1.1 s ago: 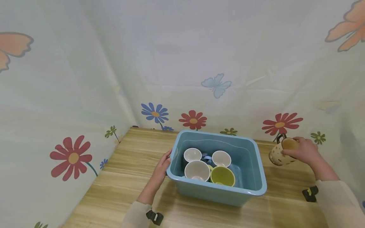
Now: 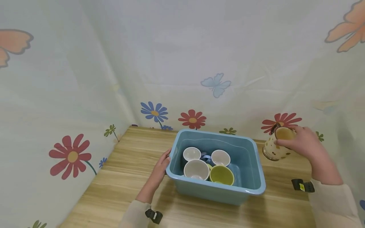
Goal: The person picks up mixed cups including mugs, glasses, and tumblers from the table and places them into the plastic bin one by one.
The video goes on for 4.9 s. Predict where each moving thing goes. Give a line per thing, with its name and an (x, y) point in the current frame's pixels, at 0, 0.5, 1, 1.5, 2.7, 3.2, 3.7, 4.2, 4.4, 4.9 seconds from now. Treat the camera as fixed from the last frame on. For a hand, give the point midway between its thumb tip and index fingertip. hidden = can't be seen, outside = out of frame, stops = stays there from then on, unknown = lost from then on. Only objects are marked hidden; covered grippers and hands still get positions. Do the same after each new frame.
cream patterned mug with brown handle: (277, 144) (264, 138) (248, 142) (243, 150) (242, 162) (240, 163) (240, 166) (240, 167) stops
right hand: (277, 133) (263, 127) (242, 132) (235, 141) (233, 154) (231, 158) (231, 160) (231, 163) (230, 166) (230, 168)

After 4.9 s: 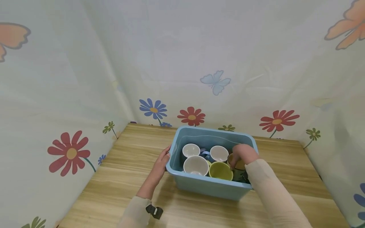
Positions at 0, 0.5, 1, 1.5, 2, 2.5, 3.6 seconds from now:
right hand: (229, 164) (229, 165) (230, 164) (231, 166) (231, 162) (227, 146) unknown

